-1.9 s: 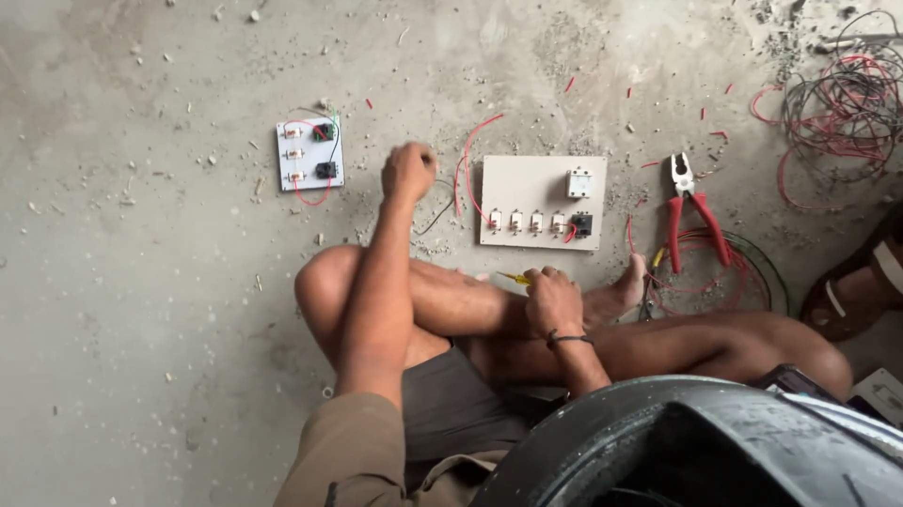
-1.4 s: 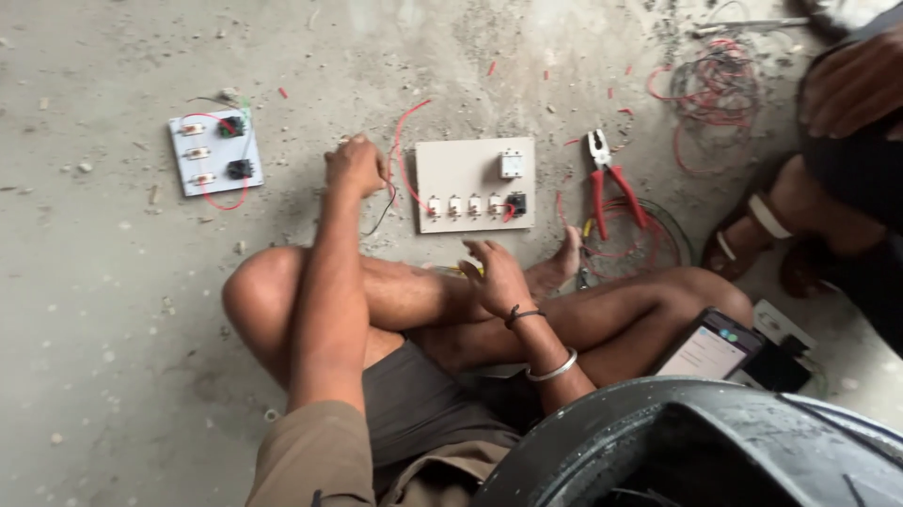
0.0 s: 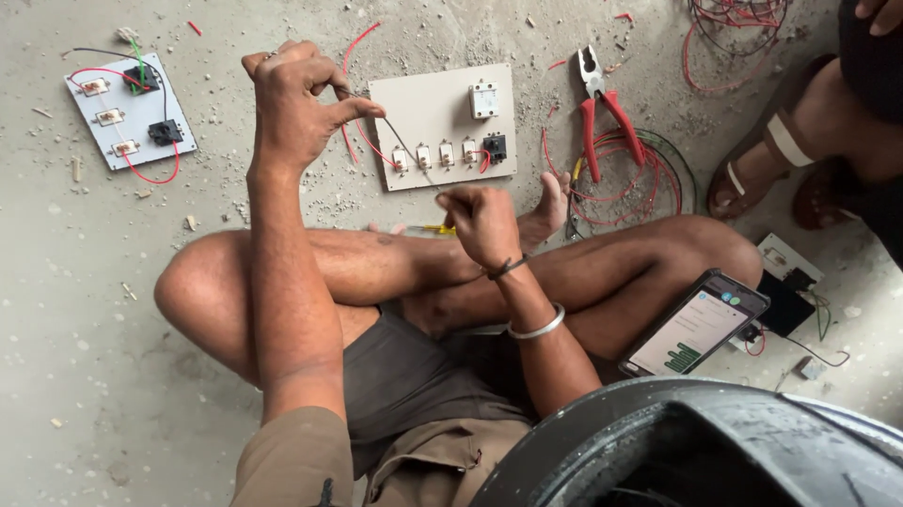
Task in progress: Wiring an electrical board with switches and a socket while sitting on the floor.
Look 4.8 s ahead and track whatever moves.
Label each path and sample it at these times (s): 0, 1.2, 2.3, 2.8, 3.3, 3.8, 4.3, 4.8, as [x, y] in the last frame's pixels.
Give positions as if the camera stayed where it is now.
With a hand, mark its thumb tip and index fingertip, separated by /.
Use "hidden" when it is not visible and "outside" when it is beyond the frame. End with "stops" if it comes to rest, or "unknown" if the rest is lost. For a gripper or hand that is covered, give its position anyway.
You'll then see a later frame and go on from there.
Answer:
short black wire: [409, 152] [481, 148] [391, 192] [354, 213] [345, 228] [349, 241] [352, 250] [356, 256]
left hand: [384, 113]/[342, 98] [480, 157]/[479, 152] [485, 480]/[513, 482] [474, 500]/[505, 475] [512, 479]/[509, 484] [510, 480]/[510, 483] stops
right hand: [439, 198]/[440, 201] [512, 159]/[494, 149] [419, 267]/[432, 287] [401, 250]/[439, 250] [400, 246]/[436, 251] [398, 247]/[435, 250] [398, 243]/[435, 249] [398, 238]/[435, 247]

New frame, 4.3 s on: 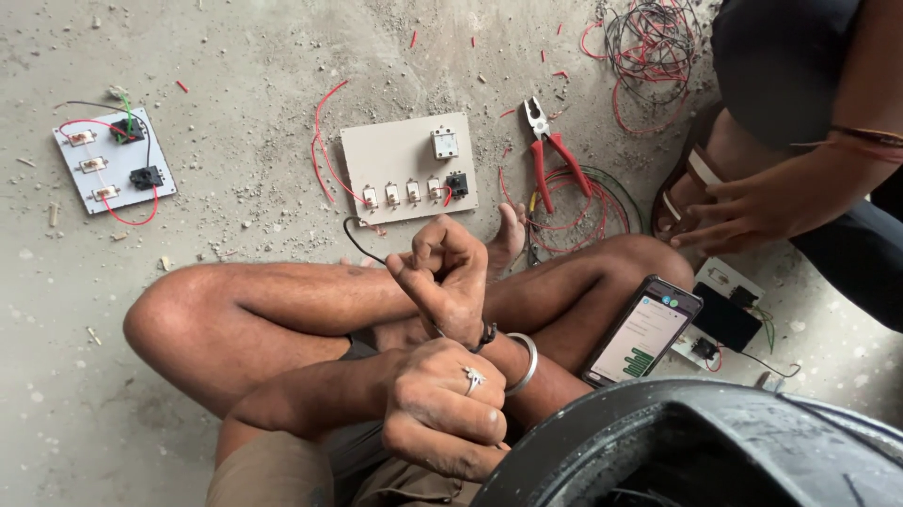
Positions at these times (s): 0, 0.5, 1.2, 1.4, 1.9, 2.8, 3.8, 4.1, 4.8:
short black wire: [361, 249] [365, 254] [375, 225] [415, 228] [490, 234] [441, 226] [443, 182] [456, 180] [464, 171]
left hand: [507, 458]/[509, 456] [512, 458]/[514, 454] [495, 453]/[520, 417] [452, 298]/[468, 254] [448, 172]/[448, 159] [391, 175]/[402, 165] [429, 179]/[421, 178] [439, 185]/[439, 172] [444, 174]/[438, 163]
right hand: [393, 260]/[427, 263] [393, 255]/[427, 261] [408, 240]/[441, 250] [451, 206]/[467, 212] [454, 178]/[450, 179] [499, 161]/[498, 161] [463, 178]/[468, 173] [471, 177]/[472, 174] [484, 170]/[486, 169]

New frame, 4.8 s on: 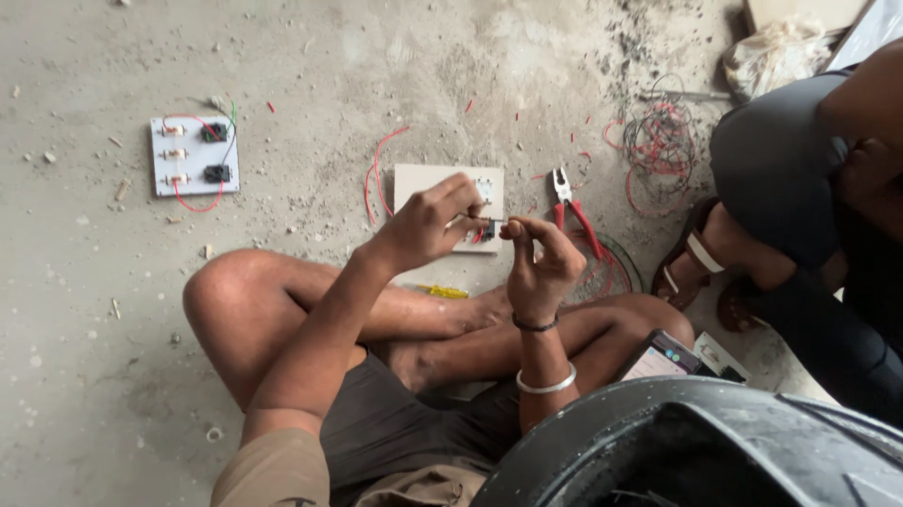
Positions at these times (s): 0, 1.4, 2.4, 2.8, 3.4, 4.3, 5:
short black wire: [495, 221] hidden [475, 216] [470, 215] [498, 205] [392, 177] [503, 199]
left hand: [477, 222]/[473, 212] [485, 211]/[488, 197] [494, 222]/[504, 210] [484, 220]/[497, 206] [490, 207]/[496, 195] [486, 211]/[487, 203] [493, 213]/[503, 198]
right hand: [513, 221]/[515, 220] [503, 235]/[503, 195] [512, 221]/[511, 211] [503, 212]/[508, 201] [508, 215]/[508, 203] [501, 212]/[501, 205] [511, 197]/[519, 201]

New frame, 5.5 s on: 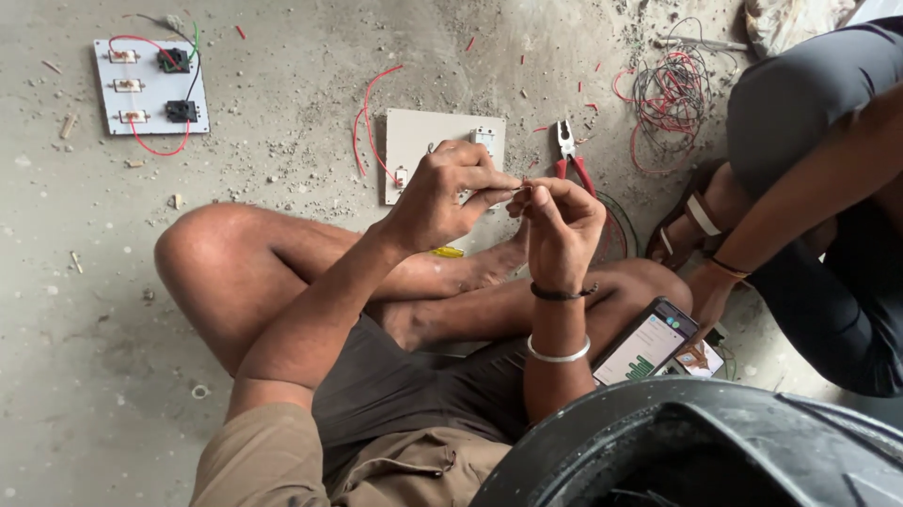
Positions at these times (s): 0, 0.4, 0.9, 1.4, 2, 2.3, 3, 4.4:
short black wire: [516, 187] [514, 189] [418, 157] [495, 189] hidden hidden [438, 122] [458, 143]
red-handled pliers: [569, 159] [569, 159] [569, 159] [569, 159] [569, 159] [561, 165] [557, 139] [477, 180]
left hand: [506, 195]/[518, 182] [507, 195]/[516, 185] [500, 197]/[510, 189] [498, 194]/[498, 187] [467, 110]/[466, 102] [459, 105]/[461, 106] [460, 117]/[457, 115] [460, 146]/[460, 139]
right hand: [538, 192]/[531, 184] [527, 189]/[527, 182] [528, 213]/[520, 218] [509, 190]/[512, 195] [569, 152]/[579, 153] [583, 154]/[592, 162] [547, 172]/[545, 167] [460, 202]/[458, 197]

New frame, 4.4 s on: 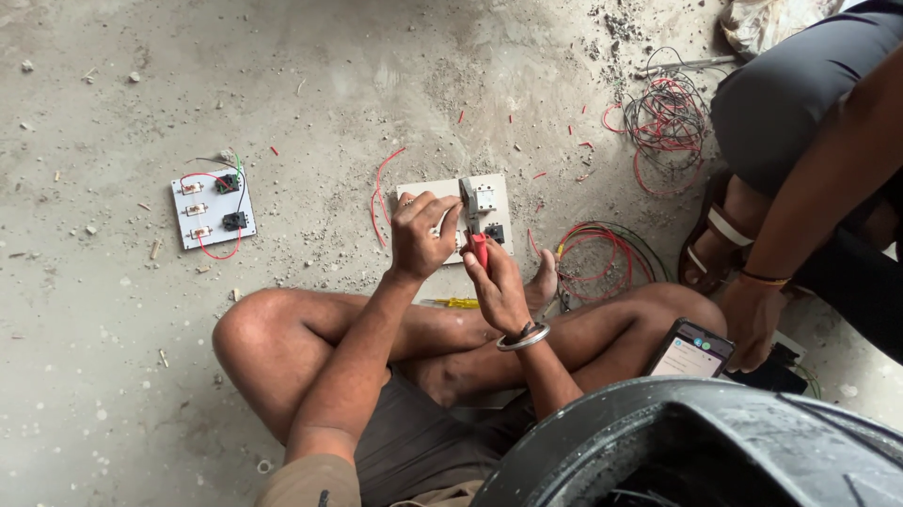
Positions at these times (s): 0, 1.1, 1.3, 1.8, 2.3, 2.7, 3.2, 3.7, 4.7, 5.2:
short black wire: [454, 206] [452, 213] [448, 213] [439, 214] [411, 216] [481, 236] [485, 240] [504, 235] [498, 240] [345, 190]
red-handled pliers: [474, 234] [480, 239] [483, 241] [572, 239] [569, 230] stops
left hand: [457, 207]/[455, 202] [460, 216]/[459, 208] [432, 194]/[436, 192] [458, 196]/[456, 206] [477, 227]/[479, 226] [480, 240]/[485, 235] [484, 245]/[491, 237] [497, 249]/[506, 240] [494, 245]/[502, 235] [426, 212]/[430, 208]
right hand: [466, 255]/[465, 251] [468, 253]/[469, 264] [472, 255]/[469, 264] [570, 225]/[568, 237] [509, 233]/[517, 215] [496, 236]/[501, 234] [499, 241]/[504, 240] [511, 234]/[517, 236] [511, 232]/[511, 238] [461, 252]/[464, 258]

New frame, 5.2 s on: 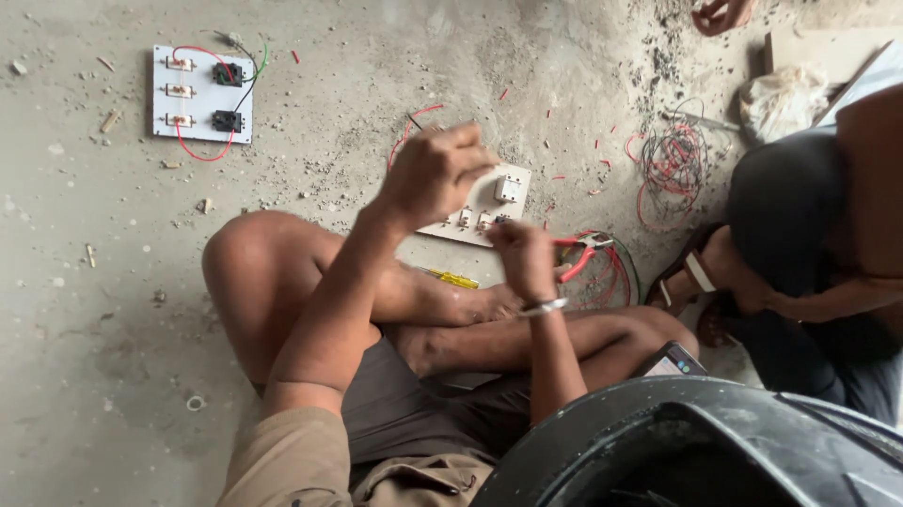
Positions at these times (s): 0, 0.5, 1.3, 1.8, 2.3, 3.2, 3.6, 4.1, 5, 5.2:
yellow screwdriver: [450, 277] [432, 276] [526, 218] [508, 223] [531, 218] [497, 222] [492, 206] [486, 202] [470, 196] [473, 192]
short black wire: [416, 124] [387, 167] [359, 208] [377, 181] [381, 191] [385, 192] [386, 180] [383, 179] [366, 203] [367, 207]
beige switchboard: [473, 200] [473, 200] [485, 192] [508, 172] [494, 172] [498, 167] [501, 161] [498, 160] [514, 178] [512, 179]
left hand: [492, 176]/[498, 173] [471, 184]/[473, 179] [430, 208]/[436, 209] [464, 153]/[462, 146] [464, 218]/[465, 217] [467, 216]/[477, 216] [469, 200]/[470, 198] [468, 197]/[471, 198] [446, 185]/[449, 193] [448, 200]/[447, 194]
right hand: [491, 226]/[490, 234] [450, 274]/[452, 275] [530, 217]/[536, 209] [511, 229]/[504, 231] [529, 225]/[538, 206] [495, 222]/[501, 221] [498, 216]/[498, 221] [483, 211]/[488, 214] [474, 195]/[477, 195] [474, 192]/[478, 192]

